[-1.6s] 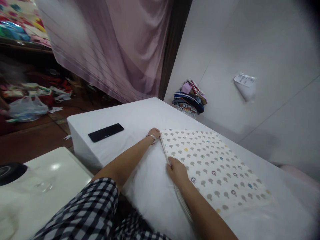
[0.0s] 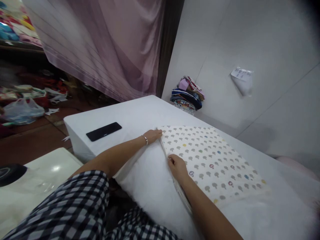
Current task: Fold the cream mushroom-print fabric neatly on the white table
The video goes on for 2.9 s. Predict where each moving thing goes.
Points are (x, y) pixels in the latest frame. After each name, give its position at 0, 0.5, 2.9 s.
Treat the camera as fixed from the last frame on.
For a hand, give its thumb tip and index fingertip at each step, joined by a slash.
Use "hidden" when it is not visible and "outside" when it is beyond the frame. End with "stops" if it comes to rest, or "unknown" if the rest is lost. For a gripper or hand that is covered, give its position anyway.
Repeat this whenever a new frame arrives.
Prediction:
right hand: (171, 160)/(168, 158) (167, 163)/(166, 162) (166, 198)/(168, 175)

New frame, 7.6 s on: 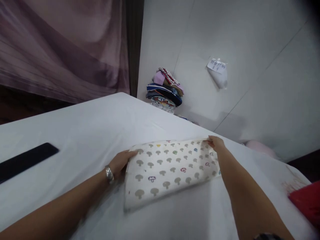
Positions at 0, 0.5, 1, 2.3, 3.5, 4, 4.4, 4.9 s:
cream mushroom-print fabric: (173, 169) (168, 168) (168, 167) (171, 164) (170, 162) (175, 170) (173, 172) (182, 183)
left hand: (140, 152)/(140, 155) (136, 151)/(134, 155) (136, 151)/(133, 146) (134, 148)/(131, 145) (137, 146)/(127, 146) (144, 136)/(139, 135) unknown
right hand: (209, 136)/(211, 136) (204, 136)/(208, 135) (198, 138)/(201, 132) (177, 149)/(177, 140) (220, 156)/(222, 160) (244, 208)/(240, 207) (247, 206)/(242, 209) (240, 204)/(239, 203)

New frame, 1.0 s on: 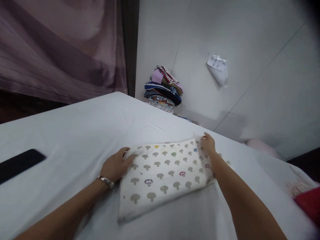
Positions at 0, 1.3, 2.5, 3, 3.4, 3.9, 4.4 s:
cream mushroom-print fabric: (167, 172) (172, 169) (171, 166) (176, 175) (174, 177) (184, 191) (189, 200)
left hand: (133, 155)/(130, 150) (131, 152)/(128, 149) (134, 151)/(124, 150) (142, 139)/(137, 137) unknown
right hand: (200, 139)/(202, 133) (178, 152)/(177, 142) (223, 158)/(224, 162) (252, 217)/(247, 215) (254, 215)/(249, 217) (247, 211)/(245, 210) outside/(257, 232)

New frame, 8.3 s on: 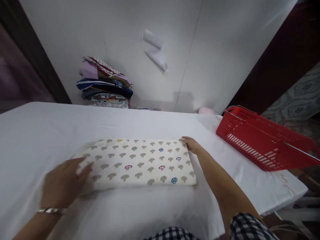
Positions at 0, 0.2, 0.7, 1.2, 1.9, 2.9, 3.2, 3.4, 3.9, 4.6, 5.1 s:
cream mushroom-print fabric: (138, 162) (138, 162) (138, 162) (133, 170) (133, 170) (125, 185) stops
left hand: (102, 168)/(98, 161) (141, 189)/(143, 177) (180, 183)/(181, 181) (180, 194)/(181, 194) (182, 202)/(184, 199) (119, 200)/(123, 181) (83, 193)/(99, 174) (76, 191)/(95, 179) (102, 177)/(106, 166) (124, 153)/(120, 142) (123, 150)/(120, 140)
right hand: (181, 140)/(182, 138) (183, 142)/(184, 138) (184, 145)/(184, 139) (184, 146)/(183, 142) (184, 152)/(183, 145) (179, 175)/(176, 163) (182, 194)/(168, 188) (184, 199)/(169, 193) (173, 195)/(164, 183) (160, 182)/(156, 168) (168, 169)/(167, 157)

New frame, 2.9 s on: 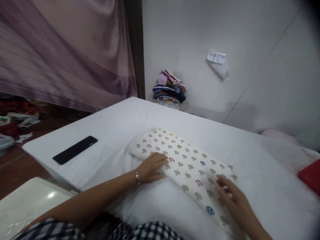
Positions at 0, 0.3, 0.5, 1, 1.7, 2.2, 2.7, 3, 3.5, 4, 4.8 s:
cream mushroom-print fabric: (181, 164) (181, 164) (181, 164) (181, 164) (181, 164) (181, 164) (181, 164) (181, 164) (181, 164) (181, 164) (199, 156)
left hand: (163, 175)/(169, 163) (145, 157)/(155, 150) (143, 154)/(152, 152) (158, 153)/(160, 146) (172, 143)/(170, 134) (171, 140)/(170, 132) (178, 161)/(179, 150) (178, 160)/(179, 149) (178, 160)/(180, 149) (179, 158)/(179, 149) (228, 181)/(226, 178)
right hand: (219, 190)/(218, 176) (218, 213)/(204, 194) (220, 219)/(205, 200) (208, 205)/(202, 187) (197, 184)/(195, 169) (206, 177)/(209, 165) (236, 170)/(234, 169) (229, 162)/(230, 170) (230, 161)/(234, 171) (234, 161)/(235, 172) (243, 178)/(235, 181)

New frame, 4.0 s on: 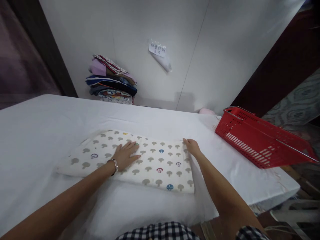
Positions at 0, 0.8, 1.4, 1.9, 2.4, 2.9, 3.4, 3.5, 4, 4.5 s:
cream mushroom-print fabric: (133, 159) (147, 146) (146, 144) (144, 147) (143, 148) (140, 151) (138, 152) (138, 153) (136, 153) (134, 154)
left hand: (140, 155)/(139, 146) (181, 154)/(180, 153) (184, 149)/(185, 148) (185, 143)/(185, 143) (185, 141)/(184, 140) (184, 140)/(186, 136) (184, 138)/(186, 134) (184, 138)/(186, 134) (184, 140)/(186, 137) (184, 144)/(186, 142)
right hand: (184, 138)/(186, 146) (190, 147)/(187, 152) (183, 145)/(186, 146) (186, 141)/(186, 140) (189, 138)/(186, 137) (186, 148)/(185, 146) (186, 153)/(187, 152) (187, 153)/(187, 152) (188, 174)/(193, 158) (190, 184)/(192, 169)

